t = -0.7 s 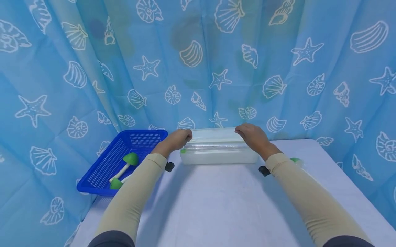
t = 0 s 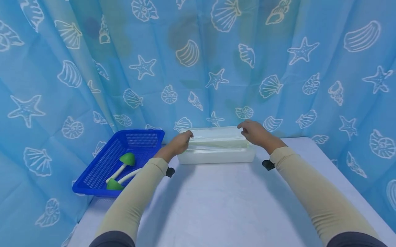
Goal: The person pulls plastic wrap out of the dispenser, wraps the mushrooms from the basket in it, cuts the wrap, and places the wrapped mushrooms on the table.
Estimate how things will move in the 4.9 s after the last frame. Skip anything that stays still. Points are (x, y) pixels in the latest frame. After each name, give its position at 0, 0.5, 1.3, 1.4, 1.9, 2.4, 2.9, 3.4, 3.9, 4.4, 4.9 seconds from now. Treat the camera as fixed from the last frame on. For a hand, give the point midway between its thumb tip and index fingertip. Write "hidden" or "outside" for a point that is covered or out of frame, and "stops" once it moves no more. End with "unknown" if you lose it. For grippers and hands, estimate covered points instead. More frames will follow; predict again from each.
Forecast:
clear plastic wrap sheet: (216, 139) (215, 142) (213, 143) (214, 143) (217, 140) (216, 137) (215, 136) (216, 134) (215, 131) (215, 125) (215, 124)
left hand: (195, 137) (194, 142) (192, 145) (191, 144) (190, 143) (187, 139) (185, 132) (187, 122) (183, 117) (181, 112) (179, 107)
right hand: (240, 132) (241, 141) (242, 144) (244, 142) (251, 132) (249, 128) (249, 121) (253, 117) (251, 108) (253, 101) (254, 93)

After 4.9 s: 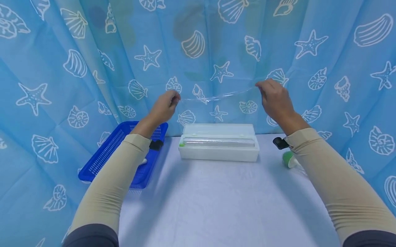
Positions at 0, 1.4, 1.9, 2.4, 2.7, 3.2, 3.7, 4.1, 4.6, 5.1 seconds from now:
clear plastic wrap sheet: (218, 118) (218, 110) (219, 108) (219, 107) (220, 113) (229, 132) (223, 162) (219, 185) (218, 187) (220, 191)
left hand: (183, 100) (178, 87) (177, 84) (176, 83) (180, 93) (197, 135) (178, 168) (178, 198) (180, 218) (188, 211)
right hand: (259, 87) (264, 69) (266, 66) (267, 65) (269, 77) (287, 102) (281, 174) (263, 227) (253, 242) unknown

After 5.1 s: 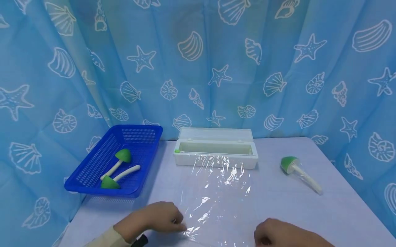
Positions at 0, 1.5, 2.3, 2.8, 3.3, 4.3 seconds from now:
left hand: (185, 222) (179, 142) (137, 127) (123, 144) (120, 164) (124, 158)

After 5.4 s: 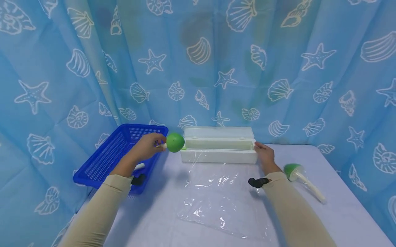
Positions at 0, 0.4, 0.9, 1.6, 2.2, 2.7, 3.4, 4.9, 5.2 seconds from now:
clear plastic wrap sheet: (222, 196) (222, 196) (222, 196) (222, 196) (222, 196) (222, 196) (222, 196) (219, 183) (220, 178)
green-capped toy mushroom: (166, 145) (187, 159) (210, 181) (227, 193) (230, 196) (228, 196) (226, 194) (225, 194) (227, 189)
left hand: (171, 146) (190, 159) (210, 180) (224, 193) (227, 196) (225, 195) (212, 191) (187, 198) (192, 177)
right hand: (257, 143) (257, 144) (257, 143) (257, 143) (257, 143) (257, 143) (258, 143) (258, 205) (253, 178)

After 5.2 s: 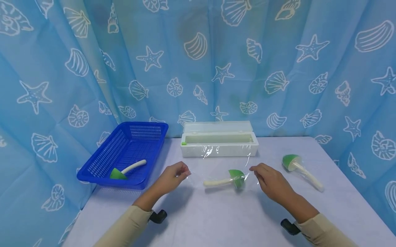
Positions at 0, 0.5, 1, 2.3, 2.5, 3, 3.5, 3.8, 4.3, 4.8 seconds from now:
clear plastic wrap sheet: (220, 171) (219, 164) (219, 163) (220, 161) (220, 160) (220, 159) (221, 158) (221, 158) (220, 161) (218, 160)
green-capped toy mushroom: (227, 181) (224, 171) (224, 168) (223, 162) (223, 161) (224, 160) (226, 158) (226, 157) (225, 163) (217, 153)
left hand: (193, 171) (194, 165) (197, 170) (199, 166) (197, 166) (198, 162) (198, 165) (197, 166) (197, 166) (192, 157)
right hand: (253, 170) (249, 161) (246, 166) (245, 161) (244, 159) (244, 159) (242, 160) (242, 160) (244, 158) (250, 144)

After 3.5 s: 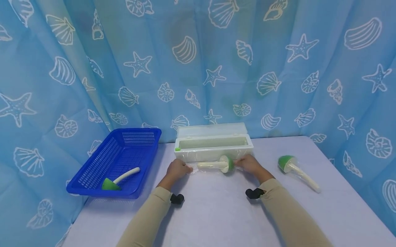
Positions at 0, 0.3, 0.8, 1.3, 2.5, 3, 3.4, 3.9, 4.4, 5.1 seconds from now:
green-capped toy mushroom: (217, 165) (217, 165) (214, 173) (201, 165) stops
small green slide cutter: (178, 149) (178, 149) (178, 149) (178, 149) (176, 149) (177, 148) (178, 148) (201, 149) (237, 146) (247, 144)
left hand: (193, 169) (192, 170) (192, 171) (187, 162) (188, 150) stops
right hand: (237, 163) (237, 162) (239, 161) (245, 146) (185, 148) (182, 149) (185, 147) (204, 146) (238, 144) (245, 143)

